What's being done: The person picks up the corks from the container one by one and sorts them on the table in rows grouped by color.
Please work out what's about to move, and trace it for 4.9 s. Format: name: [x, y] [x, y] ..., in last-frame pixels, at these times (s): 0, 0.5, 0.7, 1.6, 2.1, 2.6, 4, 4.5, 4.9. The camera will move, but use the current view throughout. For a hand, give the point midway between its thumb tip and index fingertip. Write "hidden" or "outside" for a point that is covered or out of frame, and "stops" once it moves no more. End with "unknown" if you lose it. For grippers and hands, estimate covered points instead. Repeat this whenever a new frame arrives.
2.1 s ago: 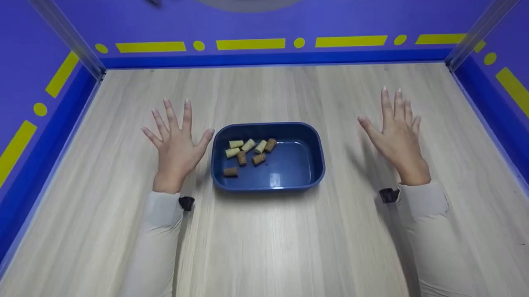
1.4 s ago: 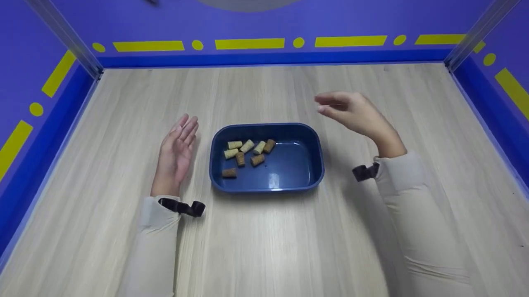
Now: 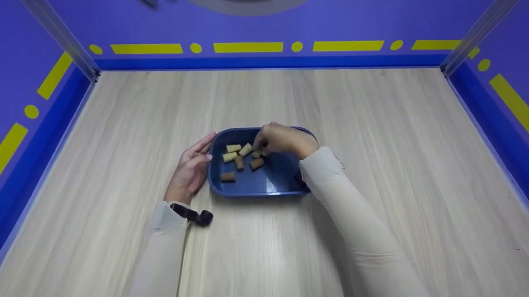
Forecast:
light beige cork: [256, 153] [255, 155] [255, 155] [255, 156] [255, 156] [256, 153] [279, 128] [299, 121] [312, 119]
right hand: [263, 155] [259, 159] [260, 160] [257, 160] [254, 159] [254, 157] [282, 133] [301, 124] [315, 121]

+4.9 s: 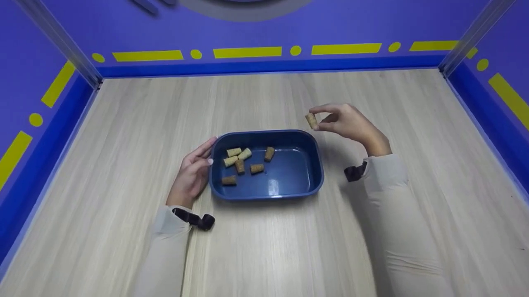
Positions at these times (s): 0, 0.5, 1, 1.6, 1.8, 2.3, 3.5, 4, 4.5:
light beige cork: [312, 121] [327, 126] [336, 132] [341, 134] stops
right hand: [315, 123] [330, 128] [340, 133] [345, 136] [344, 137] [344, 138] [335, 123] [301, 126] [272, 139]

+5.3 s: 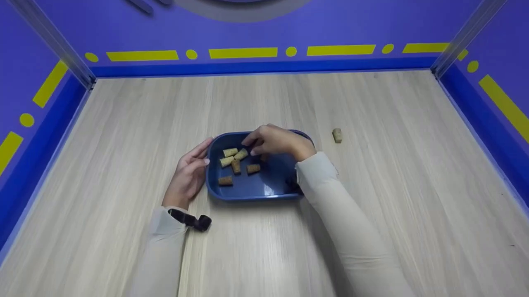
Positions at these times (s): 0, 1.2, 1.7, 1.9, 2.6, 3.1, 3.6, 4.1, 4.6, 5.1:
light beige cork: [241, 154] [241, 157] [244, 159] [246, 159] [252, 151] [264, 141] [282, 133] [300, 131] [323, 132] [340, 131]
right hand: [251, 153] [249, 160] [250, 162] [251, 161] [258, 153] [270, 142] [284, 138] [302, 136] [326, 132] [342, 132]

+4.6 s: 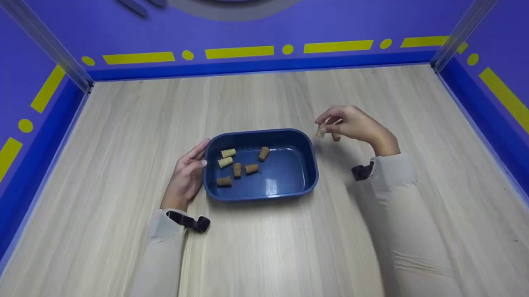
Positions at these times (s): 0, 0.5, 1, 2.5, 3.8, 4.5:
light beige cork: [321, 130] [338, 129] [348, 128] stops
right hand: [323, 131] [340, 130] [349, 133] [349, 135] [332, 118] [295, 125]

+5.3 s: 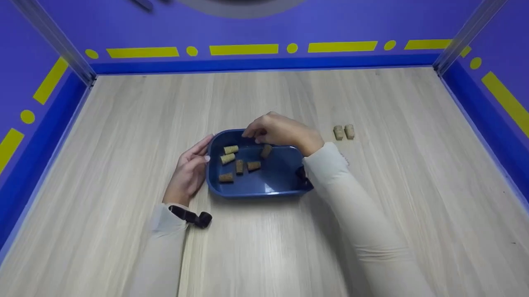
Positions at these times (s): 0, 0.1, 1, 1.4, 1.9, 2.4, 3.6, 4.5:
light beige cork: [227, 158] [227, 158] [227, 158] [229, 159] [232, 160] [236, 156] [249, 146] [283, 126]
right hand: [254, 141] [250, 144] [232, 157] [232, 161] [238, 157] [243, 157] [253, 150] [287, 130]

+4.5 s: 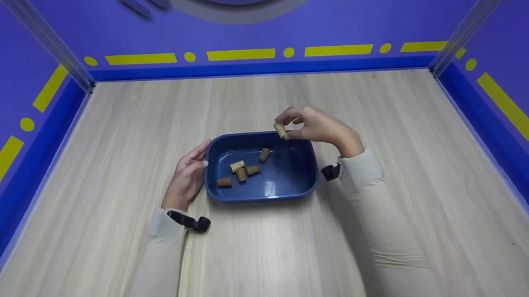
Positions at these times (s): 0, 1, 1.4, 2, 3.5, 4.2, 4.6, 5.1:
light beige cork: [280, 130] [327, 120] [343, 121] [354, 127] [357, 134] stops
right hand: [284, 134] [331, 123] [347, 124] [358, 130] [360, 136] [361, 132] [357, 126] [341, 122]

